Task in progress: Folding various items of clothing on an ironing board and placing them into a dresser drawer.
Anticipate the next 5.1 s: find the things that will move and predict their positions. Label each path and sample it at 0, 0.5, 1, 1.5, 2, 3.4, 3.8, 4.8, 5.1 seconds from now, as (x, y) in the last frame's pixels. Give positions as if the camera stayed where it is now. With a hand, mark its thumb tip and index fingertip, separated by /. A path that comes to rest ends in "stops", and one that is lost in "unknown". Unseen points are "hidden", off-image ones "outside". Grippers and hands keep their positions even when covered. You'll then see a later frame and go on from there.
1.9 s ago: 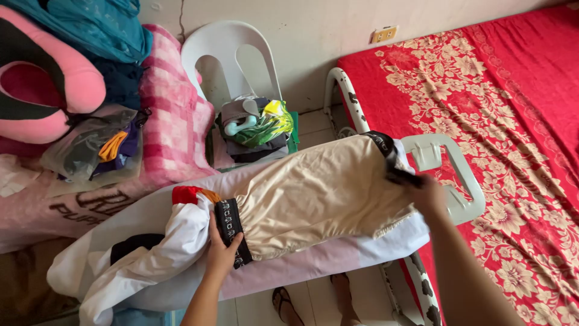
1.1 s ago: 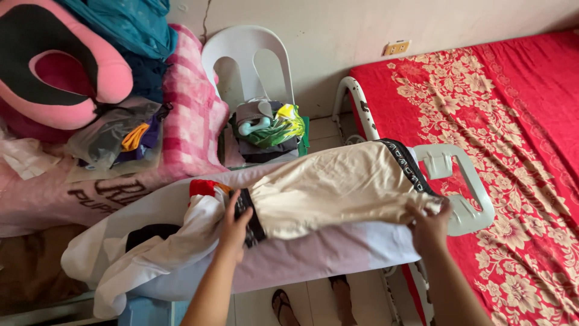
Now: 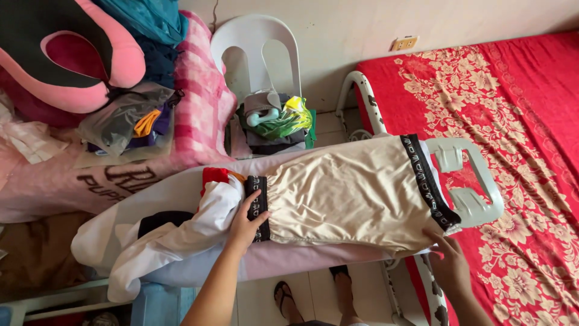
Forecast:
beige shorts with black waistband: (344, 197) (338, 188) (340, 183) (343, 182) (374, 168) (370, 168) (370, 164) (370, 173) (387, 165)
left hand: (269, 214)/(261, 191) (266, 211)/(257, 191) (265, 208)/(257, 188) (265, 205)/(256, 186) (320, 186)/(308, 160) (362, 209)/(349, 174) (355, 205)/(357, 181) (321, 194)/(305, 192) (360, 177)/(347, 161)
right hand: (430, 252)/(426, 231) (409, 176)/(408, 174) (427, 181)/(420, 177) (407, 180)/(418, 168) (341, 166)/(330, 163) (369, 183)/(364, 178) (367, 180)/(363, 173) (358, 185)/(351, 172) (384, 172)/(376, 166)

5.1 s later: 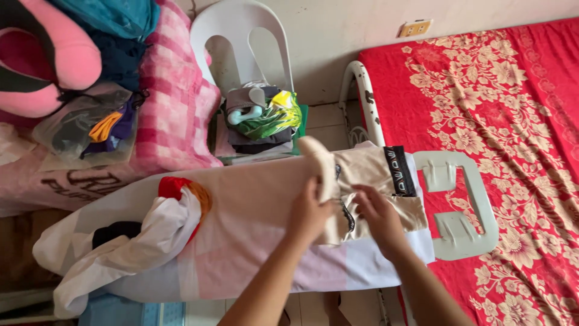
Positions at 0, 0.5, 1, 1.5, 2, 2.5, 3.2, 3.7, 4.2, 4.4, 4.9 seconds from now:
beige shorts with black waistband: (364, 188) (383, 188) (378, 185) (377, 185) (379, 184) (379, 186) (384, 190) (376, 196) (410, 195) (446, 210) (452, 213)
left hand: (332, 201)/(319, 181) (388, 240)/(383, 196) (378, 233)/(388, 206) (381, 232)/(397, 212) (375, 231)/(402, 223) (373, 229)/(398, 214) (376, 193)/(368, 171) (351, 166)/(327, 158) (374, 170)/(374, 156) (417, 184)/(424, 157) (419, 181)/(424, 152)
right hand: (358, 197)/(353, 188) (410, 205)/(400, 195) (414, 200)/(408, 197) (420, 194)/(419, 193) (411, 200)/(416, 188) (419, 191)/(415, 183) (431, 193)/(433, 205) (387, 220)/(407, 227) (424, 224)/(432, 219) (473, 239)/(480, 234) (471, 240)/(478, 239)

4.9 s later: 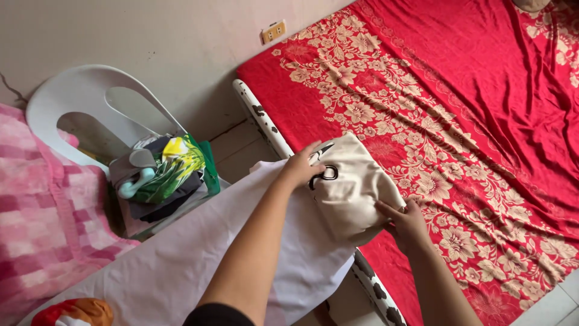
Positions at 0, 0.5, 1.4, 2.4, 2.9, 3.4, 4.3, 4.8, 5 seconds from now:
beige shorts with black waistband: (355, 188) (341, 157) stops
white shorts with red waistband and colored panels: (69, 314) (69, 314) outside outside outside outside outside outside outside
left hand: (324, 169)/(319, 142) (208, 251)/(194, 230) outside outside/(75, 311) (110, 320)/(117, 281) outside/(165, 303) (43, 315)/(26, 240) outside outside/(68, 314)
right hand: (381, 203)/(389, 198) (325, 222)/(332, 198) (144, 309)/(118, 280) (171, 316)/(162, 296) (201, 270)/(185, 258) (195, 254)/(189, 237) (168, 306)/(155, 250) (299, 206)/(285, 188) (278, 171)/(276, 158)

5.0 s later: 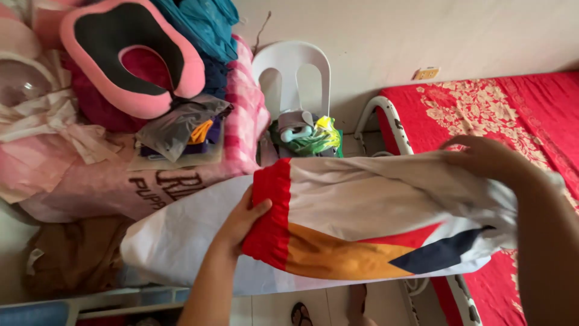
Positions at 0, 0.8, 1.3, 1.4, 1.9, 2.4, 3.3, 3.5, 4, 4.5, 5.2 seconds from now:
white shorts with red waistband and colored panels: (373, 216) (358, 206) (353, 210) (354, 208) (352, 213) (349, 216) (350, 218) (349, 217) (347, 221) (345, 221) (355, 193)
left hand: (269, 198)/(268, 180) (272, 218)/(257, 197) (263, 214)/(247, 198) (264, 214)/(248, 199) (264, 214)/(248, 199) (261, 218)/(247, 207) (256, 209)/(250, 208) (255, 208)/(250, 209) (256, 207)/(251, 211) (253, 208)/(248, 213) (239, 170)/(250, 177)
right hand: (439, 161)/(435, 153) (387, 138)/(386, 138) (393, 158)/(397, 151) (399, 151)/(403, 145) (420, 208)/(406, 199) (368, 216)/(361, 205) (435, 198)/(423, 184) (436, 204)/(423, 188) (440, 230)/(452, 226) (458, 249)/(458, 234) (474, 190)/(474, 181)

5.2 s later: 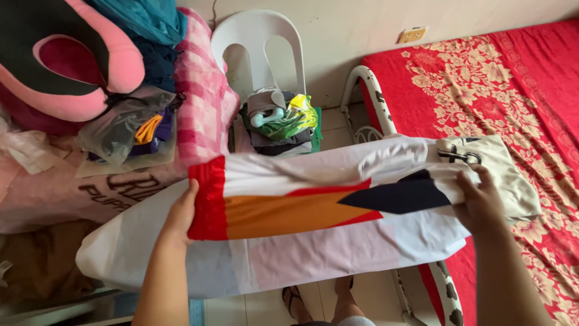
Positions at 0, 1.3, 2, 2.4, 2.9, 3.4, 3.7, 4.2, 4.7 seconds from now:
white shorts with red waistband and colored panels: (326, 194) (316, 211) (319, 218) (323, 218) (317, 216) (321, 220) (323, 220) (356, 212) (359, 215)
left hand: (193, 182)/(212, 185) (220, 223)/(215, 219) (221, 225)/(217, 220) (220, 225)/(217, 220) (219, 224)/(215, 220) (218, 225)/(216, 220) (216, 223)/(215, 219) (291, 215)/(271, 198) (297, 224)/(278, 216)
right hand: (457, 179)/(457, 168) (327, 143)/(332, 147) (348, 214)/(334, 189) (394, 192)/(382, 176) (402, 184)/(415, 189) (405, 193)/(416, 193) (374, 202)/(381, 176) (323, 196)/(304, 189) (336, 207)/(355, 185)

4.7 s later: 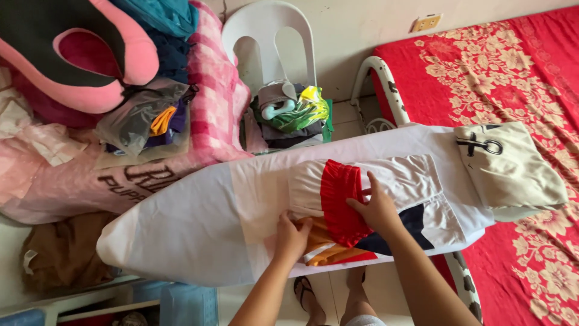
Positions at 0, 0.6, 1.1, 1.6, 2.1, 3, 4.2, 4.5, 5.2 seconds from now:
white shorts with red waistband and colored panels: (373, 208) (377, 209) (407, 217) (405, 207) (407, 207) (398, 205) (412, 202) (465, 176) (489, 173)
left hand: (310, 218)/(291, 210) (326, 208)/(314, 199) (410, 205)/(410, 193) (367, 164)/(356, 154) (374, 177)/(365, 162) (410, 143)/(401, 143) (426, 180)/(431, 157) (484, 152)/(484, 127) (498, 128)/(475, 129)
right hand: (349, 201)/(367, 179) (365, 207)/(361, 191) (438, 198)/(420, 214) (433, 160)/(432, 158) (412, 148)/(412, 147) (440, 229)/(438, 233) (422, 230)/(402, 232) (494, 215)/(445, 203) (506, 194)/(505, 194)

